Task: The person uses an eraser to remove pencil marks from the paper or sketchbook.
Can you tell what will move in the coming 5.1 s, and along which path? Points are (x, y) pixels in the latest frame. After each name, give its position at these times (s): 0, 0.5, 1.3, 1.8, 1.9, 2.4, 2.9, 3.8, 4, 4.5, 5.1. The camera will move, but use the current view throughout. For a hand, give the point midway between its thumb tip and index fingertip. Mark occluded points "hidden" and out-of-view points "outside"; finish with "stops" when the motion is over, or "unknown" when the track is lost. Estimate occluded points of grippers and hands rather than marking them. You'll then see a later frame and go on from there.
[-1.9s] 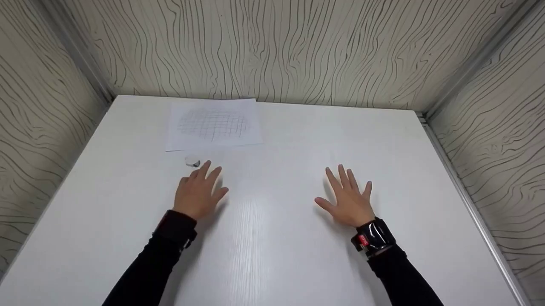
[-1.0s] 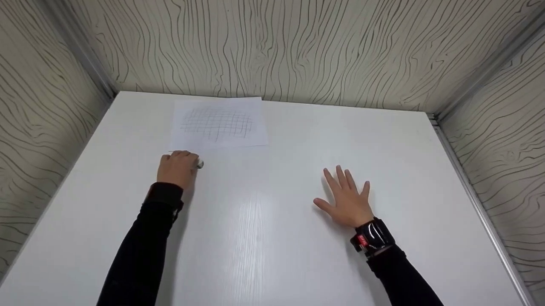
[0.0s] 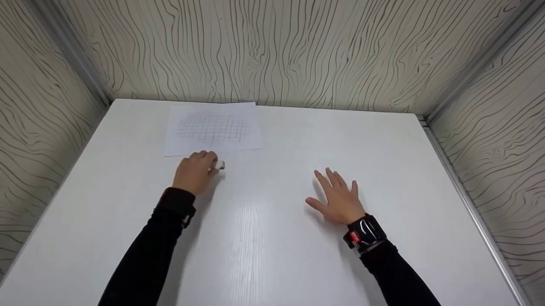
small white eraser: (220, 165) (279, 184) (296, 185) (310, 185) (310, 185) (314, 186) (312, 187) (317, 187) (310, 189) (303, 188) (295, 188)
paper sheet with pencil grid: (213, 128) (213, 128) (213, 128) (213, 128) (213, 129) (214, 128) (242, 143) (289, 170) stops
left hand: (224, 174) (282, 192) (276, 184) (208, 163) (203, 163) (203, 165) (233, 185) (267, 206) stops
right hand: (317, 192) (297, 194) (301, 197) (317, 196) (318, 197) (321, 199) (319, 197) (320, 197) (313, 199) (298, 200) (300, 200)

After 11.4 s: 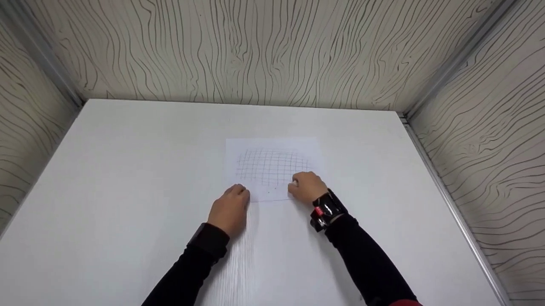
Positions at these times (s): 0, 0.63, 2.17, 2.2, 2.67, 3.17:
small white eraser: (295, 182) (311, 180) (303, 182) (304, 182) (305, 183) (287, 179)
right hand: (301, 193) (316, 193) (314, 193) (313, 194) (314, 195) (296, 193)

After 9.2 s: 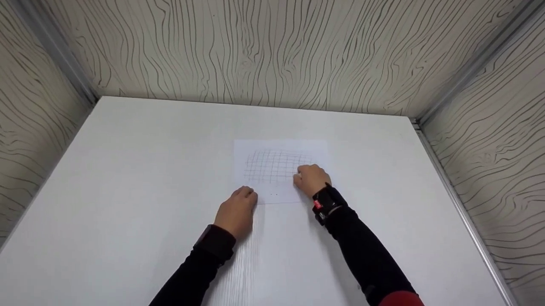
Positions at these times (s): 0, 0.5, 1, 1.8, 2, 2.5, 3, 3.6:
small white eraser: (300, 174) (304, 178) (308, 179) (314, 180) (316, 181) (320, 185) (310, 183) (289, 182)

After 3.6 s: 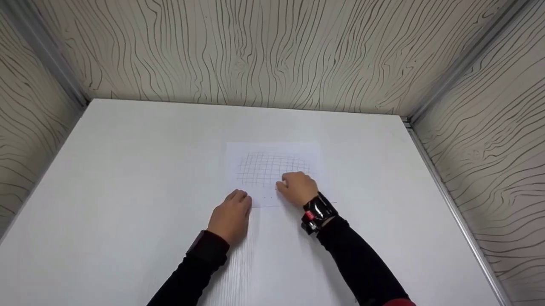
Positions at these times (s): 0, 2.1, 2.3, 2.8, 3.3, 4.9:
small white eraser: (284, 182) hidden (328, 177) (325, 178) (316, 180) hidden
paper sheet with pencil grid: (276, 173) (275, 173) (276, 174) (275, 173) (275, 173) (289, 173)

